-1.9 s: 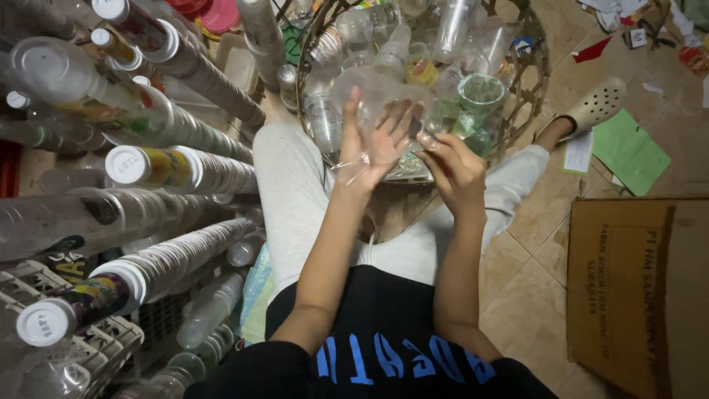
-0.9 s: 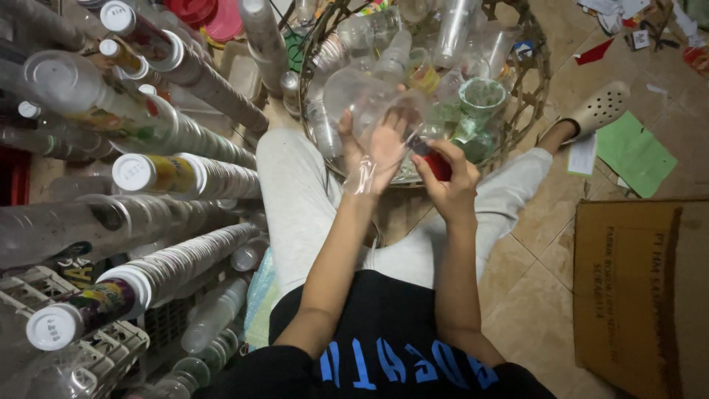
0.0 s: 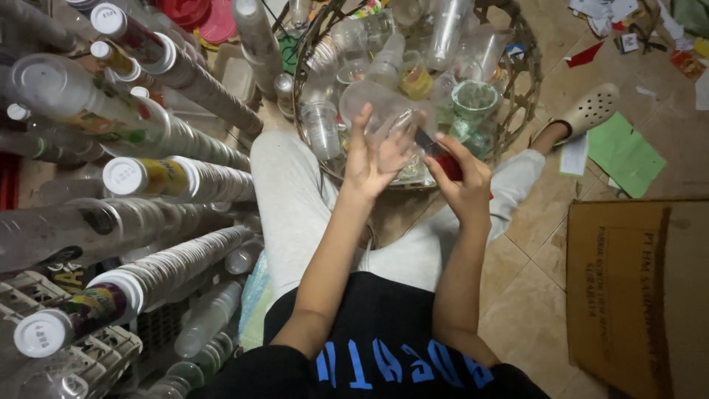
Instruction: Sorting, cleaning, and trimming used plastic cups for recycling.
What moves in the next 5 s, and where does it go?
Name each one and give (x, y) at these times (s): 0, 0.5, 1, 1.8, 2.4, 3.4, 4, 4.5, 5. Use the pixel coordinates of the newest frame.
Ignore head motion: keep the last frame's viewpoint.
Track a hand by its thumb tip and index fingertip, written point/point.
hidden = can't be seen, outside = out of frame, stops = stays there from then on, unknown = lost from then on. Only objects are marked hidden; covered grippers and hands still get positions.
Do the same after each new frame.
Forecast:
clear plastic cup: (385, 119) (378, 115) (386, 136) (375, 109) (377, 110) (386, 118) (380, 120) (367, 142) (390, 107)
red-handled utility knife: (441, 156) (437, 162) (480, 154) (482, 157) (431, 191) (430, 196) (433, 165) (434, 164) (435, 193)
left hand: (363, 101)/(402, 106) (355, 101)/(393, 102) (412, 150)/(377, 122) (399, 118)/(372, 102) (375, 124)/(377, 101) (388, 138)/(383, 88) (399, 120)/(364, 102) (407, 136)/(364, 113) (422, 151)/(383, 94)
right hand: (426, 158)/(438, 138) (422, 160)/(422, 144) (464, 153)/(471, 137) (466, 156)/(471, 143) (422, 202)/(438, 139) (437, 191)/(425, 161) (426, 170)/(428, 145) (427, 165)/(432, 140) (445, 170)/(451, 138)

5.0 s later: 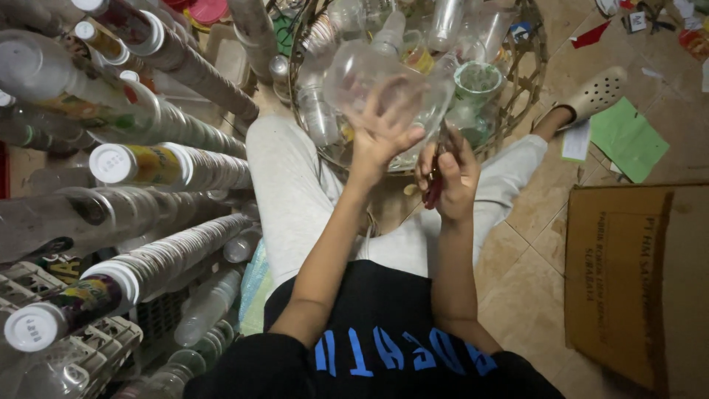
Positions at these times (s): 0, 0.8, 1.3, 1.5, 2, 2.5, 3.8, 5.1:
clear plastic cup: (388, 90) (393, 97) (379, 95) (395, 117) (300, 90) (320, 91) (351, 91) (356, 105)
red-handled utility knife: (434, 180) (428, 182) (431, 166) (456, 159) (431, 154) (422, 162) (436, 148) (422, 152)
left hand: (421, 135)/(380, 76) (411, 133)/(365, 84) (412, 124)/(355, 74) (432, 141)/(366, 82) (317, 101)/(308, 88) (329, 92)/(330, 74) (341, 114)/(362, 73) (343, 117)/(370, 78)
right hand: (444, 156)/(451, 122) (434, 174)/(432, 133) (415, 168)/(415, 147) (453, 159)/(450, 135) (422, 155)/(417, 142) (410, 163)/(417, 161) (428, 151)/(425, 126) (414, 159)/(409, 143)

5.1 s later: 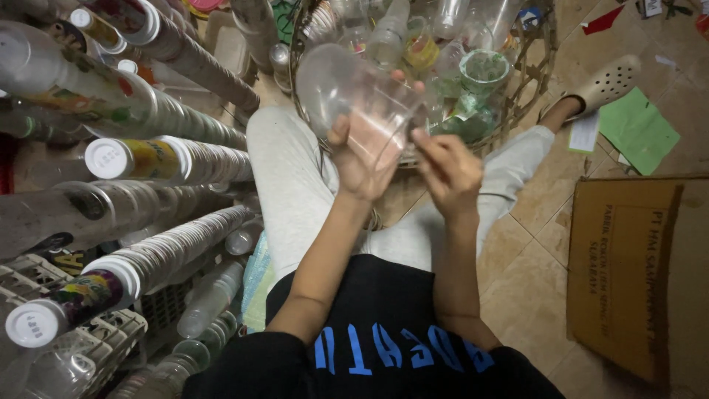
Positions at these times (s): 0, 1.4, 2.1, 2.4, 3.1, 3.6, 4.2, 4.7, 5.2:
clear plastic cup: (359, 100) (382, 104) (377, 104) (376, 106) (389, 118) (330, 99) (327, 100) (327, 99) (334, 98)
red-handled utility knife: (427, 146) (439, 142) (450, 152) (441, 152) (452, 145) (481, 131) (423, 154) (415, 153) (416, 152)
left hand: (345, 113)/(373, 71) (361, 92)/(400, 79) (358, 103)/(386, 76) (362, 102)/(404, 83) (370, 107)/(400, 96) (301, 93)/(336, 82) (293, 96)/(332, 77) (294, 94)/(332, 82) (299, 87)/(342, 80)
right hand: (418, 154)/(414, 138) (426, 146)/(424, 131) (432, 147)/(453, 120) (430, 148)/(432, 127) (445, 137)/(450, 118) (474, 134)/(483, 114) (416, 153)/(416, 141) (407, 153)/(412, 143) (405, 149)/(408, 141)

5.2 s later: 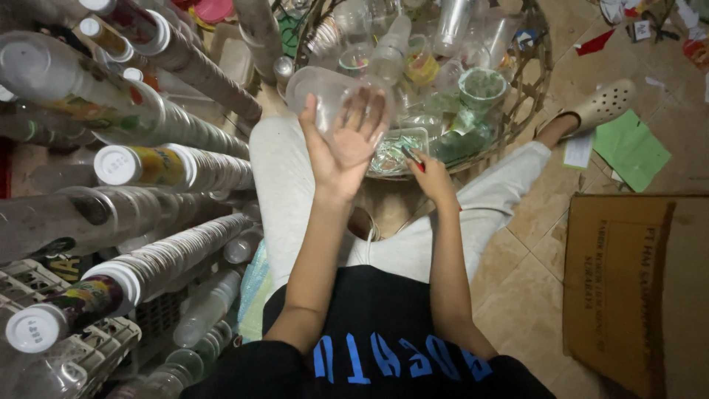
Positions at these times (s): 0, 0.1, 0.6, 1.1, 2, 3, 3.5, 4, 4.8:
clear plastic cup: (340, 109) (346, 103) (361, 113) (379, 122) (377, 159) (374, 177) (364, 160) (387, 165) (386, 163)
red-handled utility knife: (418, 163) (420, 157) (477, 165) (487, 164) (435, 185) (434, 193) (436, 192) (456, 195) (454, 190)
left hand: (307, 97)/(347, 92) (309, 97)/(355, 91) (354, 134)/(368, 89) (402, 160)/(364, 90) (414, 191)/(347, 136) (425, 182)/(352, 139) (408, 179)/(374, 154) (437, 188)/(383, 146) (444, 189)/(390, 135)
right hand: (407, 160)/(409, 151) (409, 156)/(411, 144) (435, 160)/(463, 132) (441, 139)/(459, 140) (432, 200)/(419, 178) (428, 200)/(424, 193) (429, 210)/(421, 186) (450, 209)/(438, 186) (455, 204)/(440, 187)

